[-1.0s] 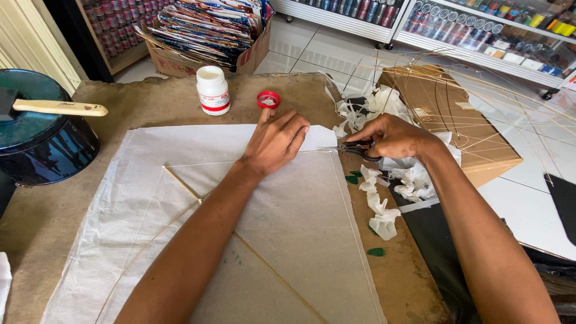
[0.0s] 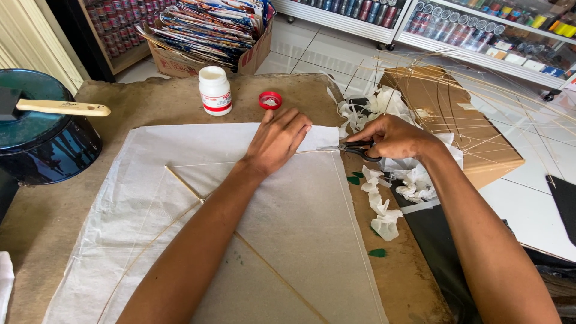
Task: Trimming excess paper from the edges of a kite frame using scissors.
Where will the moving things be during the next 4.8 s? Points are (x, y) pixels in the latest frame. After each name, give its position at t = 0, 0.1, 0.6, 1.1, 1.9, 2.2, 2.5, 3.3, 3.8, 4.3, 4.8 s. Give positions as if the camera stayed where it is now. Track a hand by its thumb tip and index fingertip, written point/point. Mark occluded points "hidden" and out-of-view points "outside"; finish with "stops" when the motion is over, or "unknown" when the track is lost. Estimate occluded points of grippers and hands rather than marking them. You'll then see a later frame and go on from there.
black-handled scissors: (350, 148) (349, 148) (348, 148) (348, 148) (346, 149) (343, 148) (342, 149) (340, 149) (338, 149) (335, 150) (333, 150)
right hand: (371, 157)/(352, 141) (372, 156)/(351, 142) (367, 159)/(346, 144) (367, 158)/(347, 144) (361, 155)/(343, 142) (358, 156)/(341, 141) (360, 154)/(342, 142) (357, 153)/(339, 142) (356, 156)/(338, 144) (353, 153)/(335, 142) (349, 153)/(332, 144)

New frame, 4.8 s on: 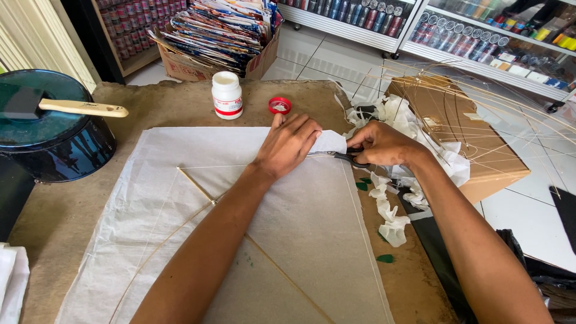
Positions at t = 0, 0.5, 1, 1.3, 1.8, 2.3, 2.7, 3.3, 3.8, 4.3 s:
left hand: (317, 132)/(315, 134) (317, 132)/(316, 134) (317, 132)/(315, 135) (317, 132)/(315, 136) (317, 131)/(315, 135) (318, 132)/(316, 136) (317, 132)/(315, 135) (313, 133)/(321, 128) (286, 136)/(291, 128) (274, 137)/(285, 131)
right hand: (357, 159)/(340, 149) (355, 160)/(341, 156) (354, 160)/(347, 160) (351, 160)/(346, 161) (347, 161)/(346, 161) (344, 163)/(347, 162) (345, 163)/(345, 162) (344, 163)/(344, 163) (347, 163)/(346, 162) (345, 167)/(340, 163)

